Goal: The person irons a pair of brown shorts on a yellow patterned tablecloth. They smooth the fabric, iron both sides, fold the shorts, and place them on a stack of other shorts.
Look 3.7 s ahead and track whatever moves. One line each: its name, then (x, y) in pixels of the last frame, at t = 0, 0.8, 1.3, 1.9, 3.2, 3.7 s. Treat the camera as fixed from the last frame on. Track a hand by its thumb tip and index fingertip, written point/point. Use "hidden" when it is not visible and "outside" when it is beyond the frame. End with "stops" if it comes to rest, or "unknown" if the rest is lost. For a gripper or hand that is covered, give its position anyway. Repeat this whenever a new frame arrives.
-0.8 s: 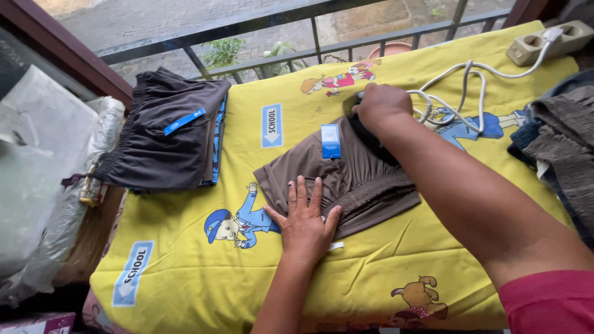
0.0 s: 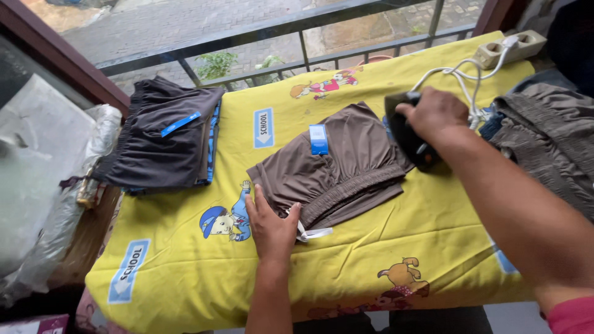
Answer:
black clothes iron: (413, 133) (433, 130) stops
brown shorts with blue tag: (332, 172) (328, 170) (322, 170) (301, 203) (298, 193) (288, 200)
left hand: (298, 207)/(256, 186) (283, 209)/(257, 195) (295, 199)/(284, 199) (216, 202)/(247, 189) (251, 201)/(214, 186) (285, 234)/(294, 226)
right hand: (399, 104)/(425, 103) (436, 172)/(463, 160) (365, 166)/(380, 160) (299, 242)/(296, 258) (313, 150)/(318, 131) (269, 163)/(273, 149)

